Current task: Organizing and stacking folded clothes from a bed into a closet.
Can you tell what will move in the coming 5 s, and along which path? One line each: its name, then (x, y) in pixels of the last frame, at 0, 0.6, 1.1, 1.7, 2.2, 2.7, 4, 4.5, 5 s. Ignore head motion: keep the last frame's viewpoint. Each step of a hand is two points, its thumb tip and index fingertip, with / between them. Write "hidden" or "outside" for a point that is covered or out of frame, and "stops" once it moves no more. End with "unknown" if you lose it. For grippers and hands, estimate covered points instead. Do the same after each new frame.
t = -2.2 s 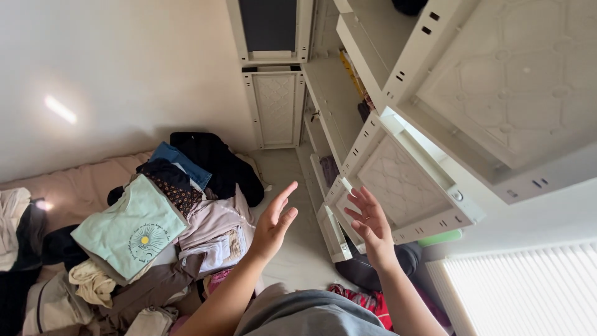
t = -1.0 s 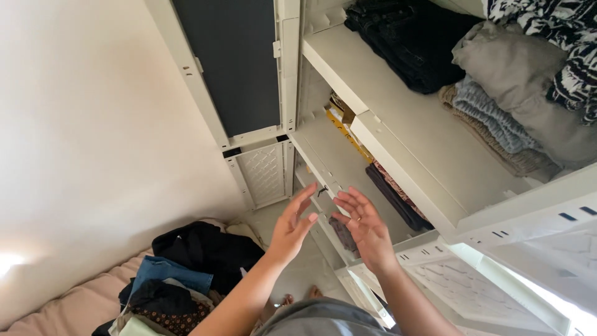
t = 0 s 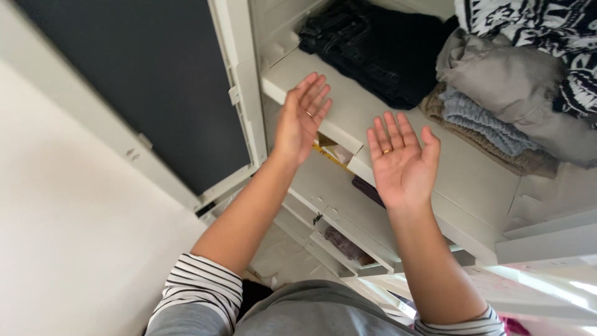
folded dark denim jeans: (378, 51) (378, 51) (402, 34) (408, 30) (381, 64) (361, 92) (339, 153) (298, 180) (291, 203)
left hand: (300, 87)/(316, 74) (322, 46)/(324, 53) (341, 25)/(341, 25) (358, 18)/(360, 26) (325, 78)/(328, 77) (304, 125)/(301, 101) (283, 156)/(300, 147) (223, 169)/(237, 172) (219, 217)/(234, 209)
right hand: (427, 127)/(397, 113) (442, 106)/(437, 103) (439, 94)/(448, 82) (450, 93)/(445, 86) (436, 145)/(431, 132) (412, 198)/(403, 177) (380, 195)/(365, 186) (365, 174)/(344, 168) (347, 193)/(340, 187)

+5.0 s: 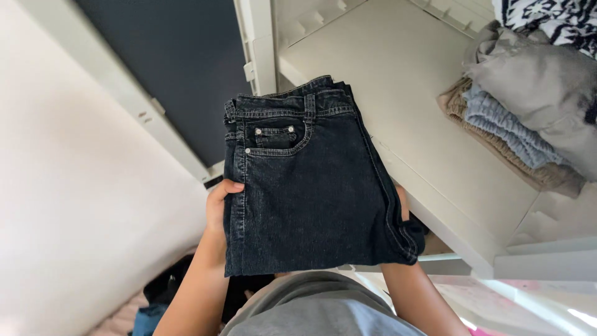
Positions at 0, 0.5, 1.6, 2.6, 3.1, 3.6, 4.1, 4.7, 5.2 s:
folded dark denim jeans: (312, 185) (286, 235) outside outside outside outside outside outside outside
left hand: (238, 186)/(253, 180) (199, 235)/(225, 225) outside outside outside outside outside outside outside
right hand: (373, 186)/(367, 178) (354, 217)/(334, 213) (335, 317)/(306, 258) outside outside outside outside outside outside

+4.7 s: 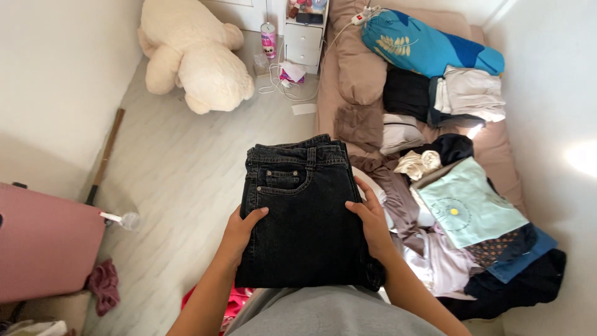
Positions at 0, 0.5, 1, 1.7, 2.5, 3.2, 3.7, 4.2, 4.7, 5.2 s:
folded dark denim jeans: (303, 217) (261, 168) (270, 150) (302, 121) (296, 31) (320, 5) outside outside outside outside
left hand: (263, 209)/(265, 205) (224, 163)/(229, 162) (232, 146)/(235, 143) (263, 117)/(265, 114) (256, 16)/(266, 12) outside outside outside outside outside
right hand: (349, 205)/(353, 177) (302, 154)/(308, 132) (313, 139)/(323, 115) (342, 108)/(343, 95) (336, 36)/(344, 30) (356, 16)/(366, 14) (380, 0)/outside outside outside (414, 8)/(436, 7)

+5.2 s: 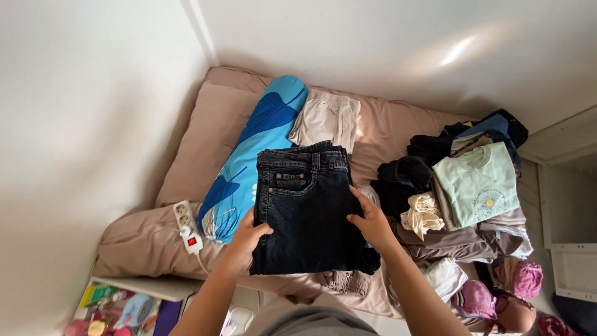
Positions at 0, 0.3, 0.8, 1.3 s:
folded dark denim jeans: (308, 211) (319, 187) (322, 136) (334, 105)
left hand: (270, 229)/(272, 205) (289, 202)/(290, 185) (297, 141)/(296, 127) (312, 108)/(310, 92)
right hand: (348, 218)/(348, 186) (353, 193)/(358, 165) (349, 142)/(347, 131) (354, 126)/(358, 107)

